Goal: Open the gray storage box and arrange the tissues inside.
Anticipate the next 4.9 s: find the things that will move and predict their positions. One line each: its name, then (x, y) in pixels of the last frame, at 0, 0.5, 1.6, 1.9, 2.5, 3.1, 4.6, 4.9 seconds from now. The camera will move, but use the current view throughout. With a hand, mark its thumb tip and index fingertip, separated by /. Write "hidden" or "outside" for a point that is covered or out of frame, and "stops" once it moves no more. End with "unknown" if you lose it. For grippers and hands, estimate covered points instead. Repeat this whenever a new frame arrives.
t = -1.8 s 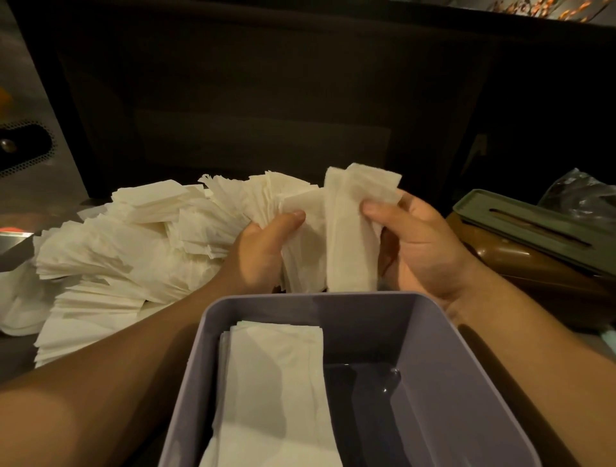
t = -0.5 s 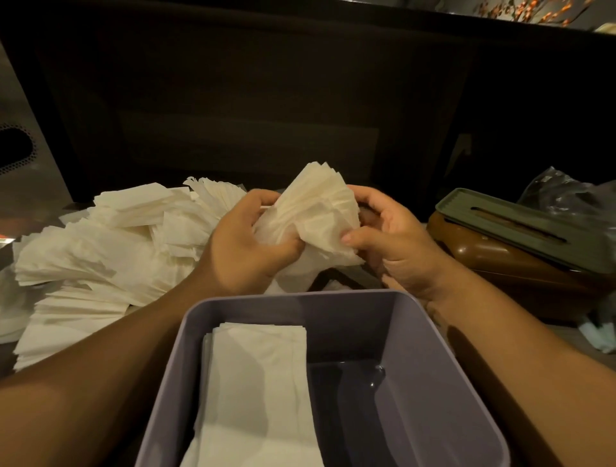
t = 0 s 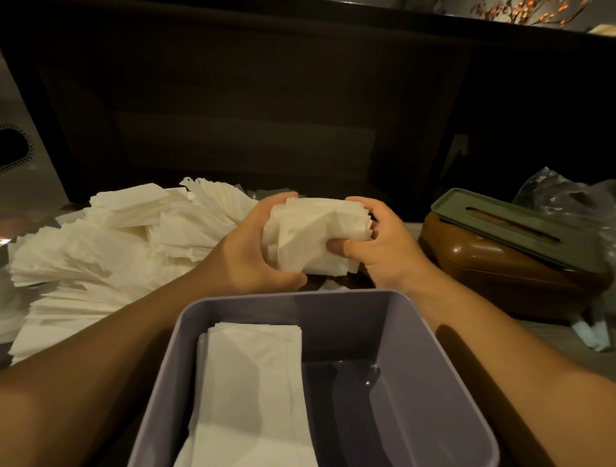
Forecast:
stack of white tissues: (316, 234) (314, 247) (311, 250) (317, 245) (317, 253) (316, 246) (259, 365) (273, 365)
left hand: (307, 272)/(295, 193) (317, 271)/(301, 205) (319, 271)/(301, 207) (314, 265)/(292, 201) (322, 276)/(300, 207) (306, 253)/(289, 200) (224, 328)/(234, 233) (289, 428)/(274, 385)
right hand: (328, 243)/(344, 192) (320, 270)/(329, 199) (326, 262)/(327, 193) (335, 254)/(341, 191) (328, 277)/(328, 208) (332, 258)/(335, 210) (252, 380)/(272, 356) (278, 351)/(300, 384)

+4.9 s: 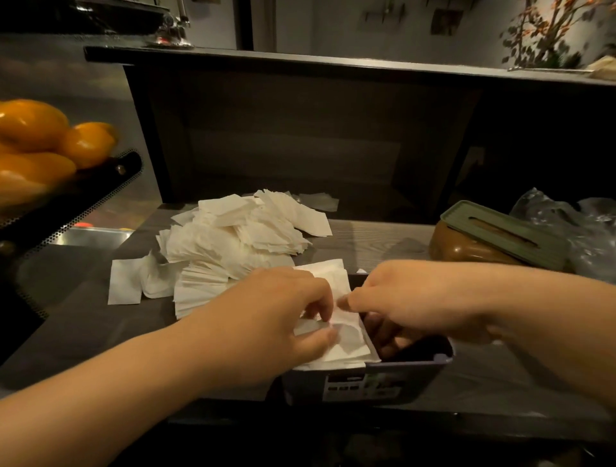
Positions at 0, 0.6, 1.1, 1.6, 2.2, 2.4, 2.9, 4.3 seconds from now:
stack of white tissues: (332, 313) (346, 345) (330, 311) stops
stack of white tissues: hidden hidden hidden hidden (316, 231) (305, 233) (299, 238) (332, 238)
left hand: (352, 328)/(341, 314) (345, 339)/(336, 330) (323, 216)/(326, 229) (337, 248)/(342, 250) (315, 224)/(314, 220) (306, 229)/(303, 223) (300, 232)/(297, 227) (336, 235)/(337, 231)
right hand: (339, 302)/(349, 322) (341, 319)/(299, 299) (356, 230)/(343, 231) (352, 290)/(348, 282) (317, 214)/(316, 226) (313, 231)/(306, 212) (309, 225)/(305, 215) (348, 231)/(343, 224)

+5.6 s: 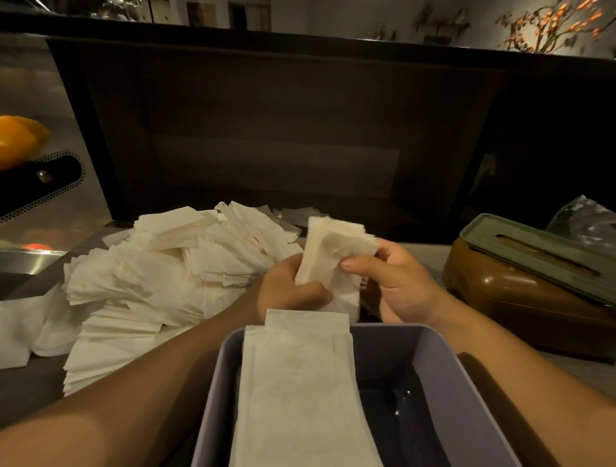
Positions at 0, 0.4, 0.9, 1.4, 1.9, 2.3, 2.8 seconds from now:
stack of white tissues: (333, 267) (336, 271) (331, 275) (328, 277) (328, 275) (338, 254) (386, 283)
left hand: (329, 285)/(324, 262) (315, 292)/(313, 260) (329, 292)/(310, 240) (327, 287)/(318, 246) (318, 278)/(311, 246) (308, 202)/(326, 225) (387, 240)/(390, 245)
right hand: (336, 260)/(335, 237) (341, 272)/(344, 241) (334, 293)/(339, 241) (339, 286)/(338, 240) (346, 278)/(351, 239) (356, 249)/(368, 180) (372, 249)/(347, 160)

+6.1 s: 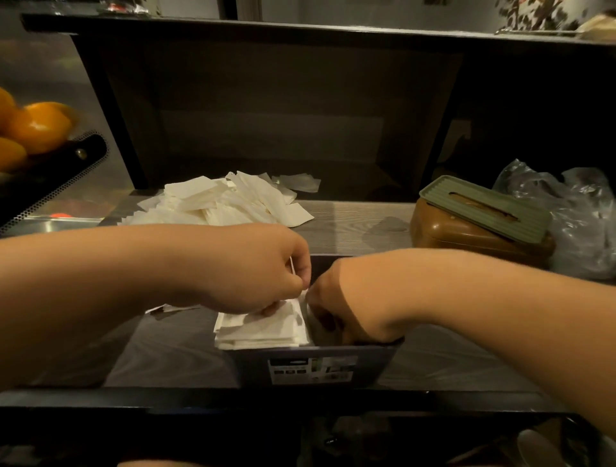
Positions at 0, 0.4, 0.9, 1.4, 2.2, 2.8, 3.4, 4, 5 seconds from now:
stack of white tissues: (322, 330) (342, 322) stops
loose bunch of white tissues: hidden hidden hidden (269, 204) (273, 208) (288, 205) (318, 203) (313, 216) (331, 213)
left hand: (306, 282)/(314, 288) (314, 230)/(310, 243) (284, 201)/(278, 186) (282, 224)/(269, 193) (281, 230)/(269, 202) (284, 236)/(279, 196) (324, 202)/(300, 170) (308, 215)/(302, 194) (309, 210)/(308, 208)
right hand: (331, 335)/(325, 330) (318, 287)/(307, 280) (305, 218)/(298, 199) (280, 216)/(289, 183) (274, 209)/(288, 194) (297, 199)/(298, 200) (326, 199)/(325, 194) (314, 222)/(314, 207) (321, 155)/(321, 153)

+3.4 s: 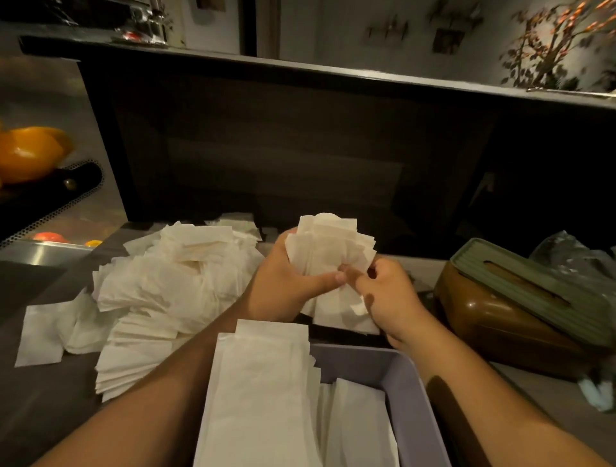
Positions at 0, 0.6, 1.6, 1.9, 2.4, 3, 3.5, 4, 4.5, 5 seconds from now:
loose bunch of white tissues: (333, 265) (325, 280) (348, 280) (324, 288) (325, 276) (327, 274) (322, 265) (345, 290) (342, 288) (345, 281)
left hand: (342, 269)/(315, 225) (320, 277)/(314, 251) (321, 271)/(319, 266) (318, 253)/(326, 266) (327, 269)/(317, 252) (317, 249)/(322, 248) (319, 271)/(302, 239) (325, 305)/(326, 278) (326, 301)/(324, 274) (329, 290)/(316, 264)
right hand: (341, 260)/(340, 253) (327, 288)/(329, 271) (342, 216)/(342, 212) (328, 255)/(344, 243) (339, 273)/(339, 256) (349, 254)/(357, 245) (375, 240)/(367, 233) (344, 264)/(346, 259) (345, 269)/(353, 254) (367, 253)/(373, 249)

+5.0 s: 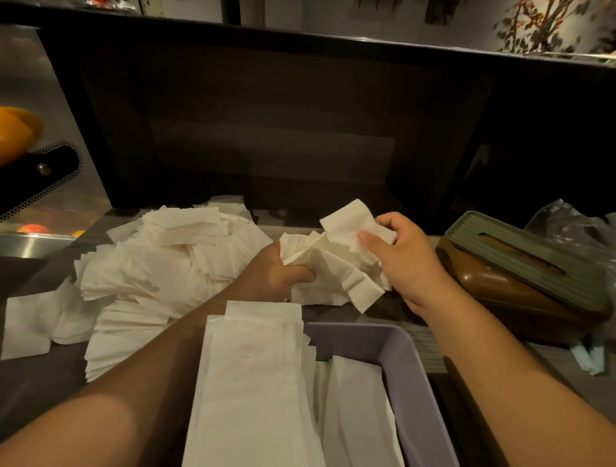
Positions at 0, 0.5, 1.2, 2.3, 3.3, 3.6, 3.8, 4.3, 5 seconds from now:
loose bunch of white tissues: (339, 258) (344, 258) (338, 269) (340, 263) (319, 257) (308, 249) (328, 244) (317, 251) (328, 259)
left hand: (323, 268)/(310, 242) (324, 273)/(318, 241) (325, 283)/(317, 249) (327, 279)/(313, 237) (294, 247)/(291, 230) (290, 242)/(288, 233) (303, 233)/(284, 232) (315, 250)/(295, 229) (328, 281)/(321, 236)
right hand: (361, 229)/(367, 224) (370, 227)/(373, 213) (342, 274)/(337, 235) (344, 261)/(342, 238) (302, 300)/(323, 217) (326, 271)/(316, 242) (370, 217)/(377, 201) (332, 241)/(331, 234) (336, 278)/(337, 208)

